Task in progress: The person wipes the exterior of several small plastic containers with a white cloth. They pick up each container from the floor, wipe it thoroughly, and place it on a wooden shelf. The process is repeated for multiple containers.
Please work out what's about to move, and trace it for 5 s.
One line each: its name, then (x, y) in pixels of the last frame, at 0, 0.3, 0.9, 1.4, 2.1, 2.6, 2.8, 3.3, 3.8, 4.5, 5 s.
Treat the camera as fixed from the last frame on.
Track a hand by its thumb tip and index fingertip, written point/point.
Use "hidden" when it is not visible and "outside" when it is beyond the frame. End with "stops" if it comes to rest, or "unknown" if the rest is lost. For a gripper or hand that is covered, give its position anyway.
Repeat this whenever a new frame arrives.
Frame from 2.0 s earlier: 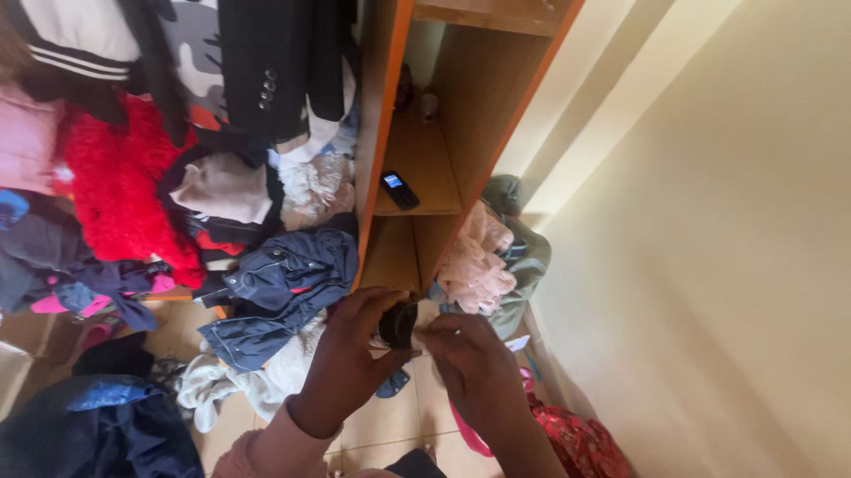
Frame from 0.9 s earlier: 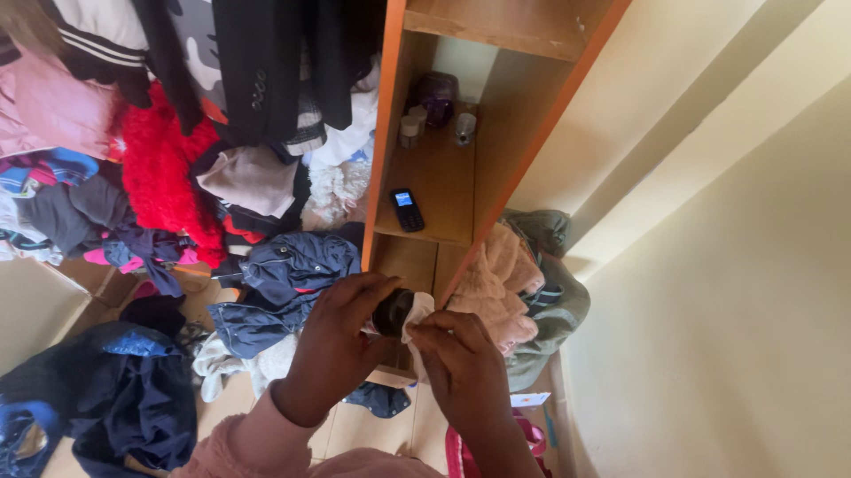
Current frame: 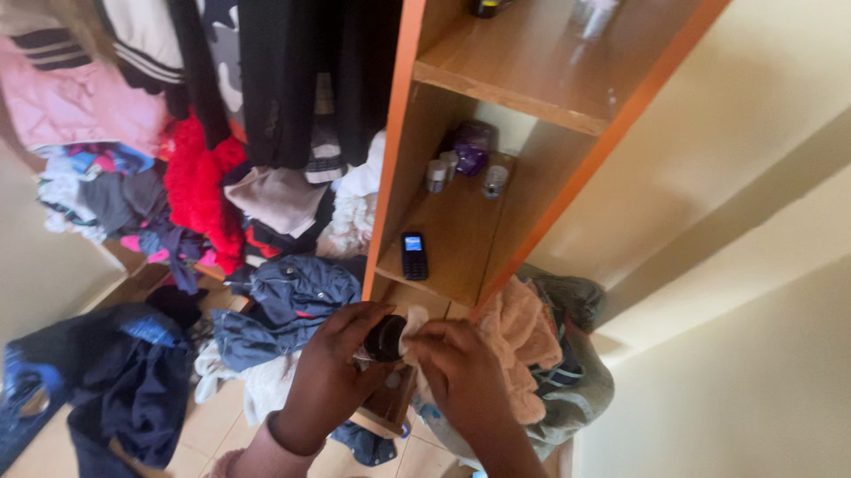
small jar with black lid: (383, 339) (371, 335) (379, 354) (352, 309) (367, 327) (424, 322) (447, 300) (447, 241) (463, 187) (481, 163) (491, 157)
white wiping cloth: (414, 328) (396, 331) (405, 320) (387, 322) (378, 390) (423, 381) (442, 347) (448, 266) (453, 212) hidden hidden
left hand: (391, 365)/(384, 307) (381, 360)/(372, 299) (391, 375)/(388, 308) (351, 328)/(373, 306) (378, 359)/(370, 298) (424, 354)/(421, 296) (442, 327)/(436, 279) (444, 256)/(440, 230) (457, 198)/(459, 182) (475, 176)/(479, 174) (485, 183)/(490, 183)
right hand: (419, 355)/(409, 344) (409, 364)/(395, 349) (408, 342)/(401, 328) (356, 388)/(358, 352) (409, 343)/(393, 326) (454, 336)/(444, 321) (461, 326)/(459, 320) (436, 279)/(460, 249) (432, 217)/(463, 198) (445, 184)/(471, 173) (456, 182)/(474, 171)

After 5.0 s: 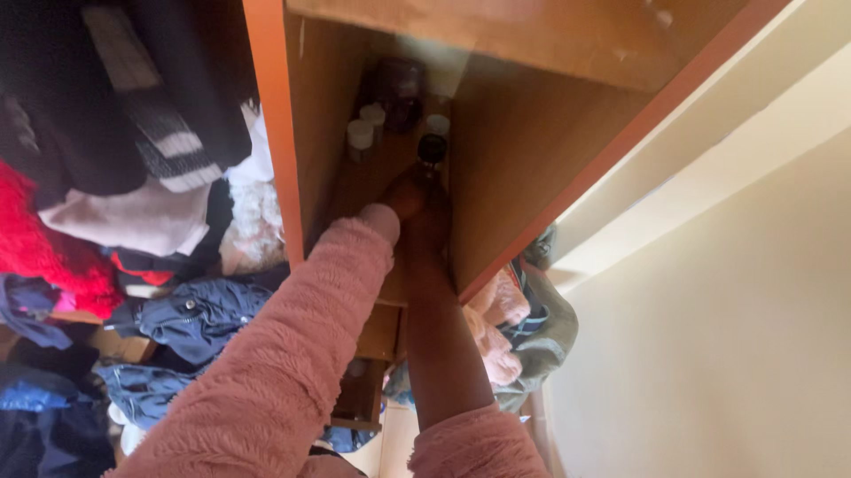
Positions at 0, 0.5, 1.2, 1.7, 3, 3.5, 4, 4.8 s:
small jar with black lid: (431, 151) (451, 173) stops
white wiping cloth: hidden (438, 315) outside outside hidden hidden hidden outside
left hand: (432, 180)/(436, 176) (433, 279)/(414, 249) outside outside outside outside outside outside
right hand: (402, 192)/(417, 173) (447, 296)/(448, 276) outside outside unknown

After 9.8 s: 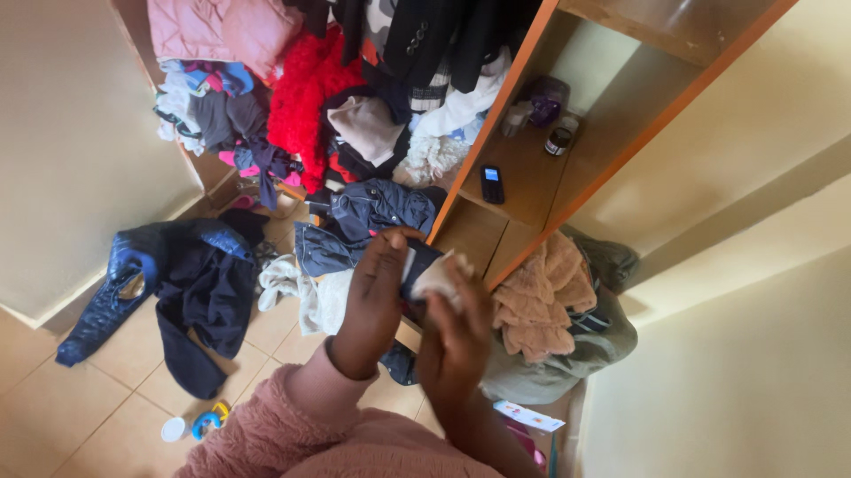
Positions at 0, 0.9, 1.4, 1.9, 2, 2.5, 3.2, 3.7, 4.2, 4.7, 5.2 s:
white wiping cloth: (440, 278) (450, 218) (389, 223) (401, 210) (403, 209) (390, 225) (388, 231) (373, 237) (380, 238) (339, 255) (364, 248)
dark blue plastic container: (418, 270) (423, 217) (379, 203) (379, 224) (381, 225) (390, 213) (385, 236) (369, 249) (357, 258) (347, 243) (340, 252)
left hand: (395, 243)/(419, 242) (398, 190)/(424, 187) (341, 191)/(388, 180) (343, 199)/(389, 193) (347, 200)/(390, 195) (364, 201)/(398, 197) (367, 216)/(396, 208) (351, 231)/(381, 221) (332, 236)/(365, 225) (319, 229)/(356, 223) (303, 225)/(347, 224)
right hand: (435, 308)/(431, 289) (440, 249)/(451, 216) (392, 247)/(387, 228) (400, 229)/(396, 217) (403, 227)/(402, 216) (397, 238)/(391, 227) (397, 242)/(394, 224) (380, 250)/(372, 242) (375, 240)/(372, 232) (350, 268)/(339, 260) (362, 257)/(357, 247)

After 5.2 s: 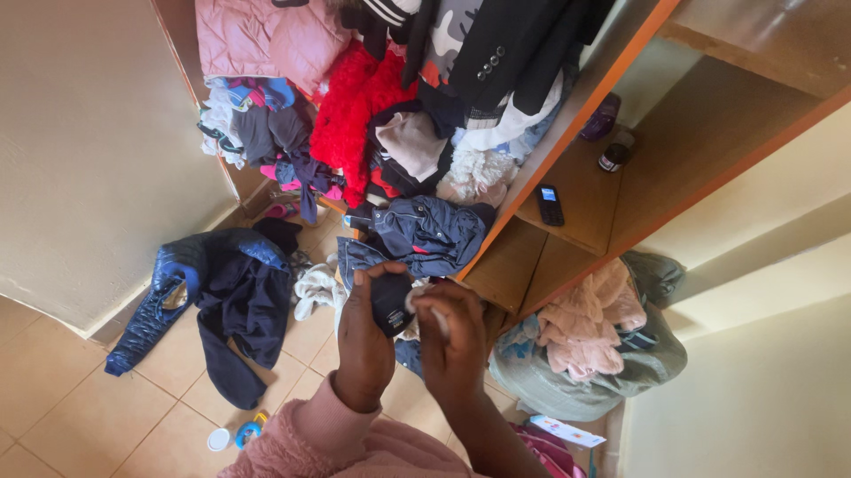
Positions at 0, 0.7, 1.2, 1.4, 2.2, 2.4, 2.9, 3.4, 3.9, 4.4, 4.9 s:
white wiping cloth: (420, 301) (424, 305) (425, 300) (429, 305) (435, 299) (431, 305) (419, 323) (419, 315) (453, 279) (454, 283) (440, 295)
dark blue plastic container: (391, 301) (393, 302) (403, 299) (405, 295) (418, 302) (416, 304) (408, 298) (400, 291) (433, 287) (434, 286) (431, 275)
left hand: (353, 273)/(397, 270) (352, 271)/(399, 271) (367, 270)/(407, 269) (406, 279)/(416, 269) (391, 265)/(419, 271) (389, 267)/(421, 276) (386, 266)/(414, 276) (367, 263)/(406, 270) (403, 278)/(439, 271) (412, 284)/(436, 262) (406, 280)/(432, 259)
right hand: (417, 310)/(413, 302) (423, 316)/(419, 308) (427, 317)/(424, 307) (429, 314)/(430, 301) (439, 313)/(433, 298) (437, 319)/(431, 306) (427, 331)/(420, 319) (422, 332)/(414, 313) (457, 299)/(452, 274) (460, 306)/(455, 274) (449, 324)/(441, 289)

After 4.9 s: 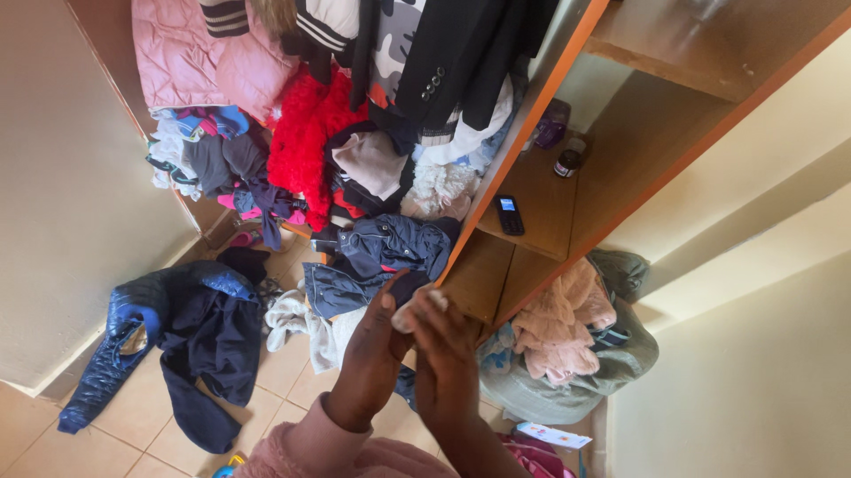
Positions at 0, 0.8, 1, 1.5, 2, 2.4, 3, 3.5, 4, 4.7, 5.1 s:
white wiping cloth: (416, 311) (416, 318) (442, 290) (447, 290) (416, 311) (414, 309) (403, 322) (417, 309) (427, 305) (407, 332) (403, 332)
dark blue plastic container: (408, 291) (404, 297) (419, 312) (422, 310) (407, 295) (404, 295) (407, 292) (402, 291) (400, 303) (391, 308) (389, 308)
left hand: (383, 298)/(408, 275) (395, 315)/(409, 282) (398, 312)/(416, 283) (403, 309)/(425, 282) (392, 309)/(414, 284) (387, 309)/(409, 284) (382, 300)/(410, 282) (382, 300)/(402, 282) (387, 305)/(391, 285) (374, 305)/(391, 296) (371, 306)/(387, 297)
right hand: (427, 339)/(416, 305) (424, 333)/(414, 319) (447, 308)/(437, 292) (446, 316)/(438, 293) (427, 331)/(415, 312) (426, 332)/(412, 312) (414, 345)/(396, 325) (427, 335)/(410, 315) (435, 328)/(424, 305) (414, 343)/(402, 328) (414, 343)/(401, 326)

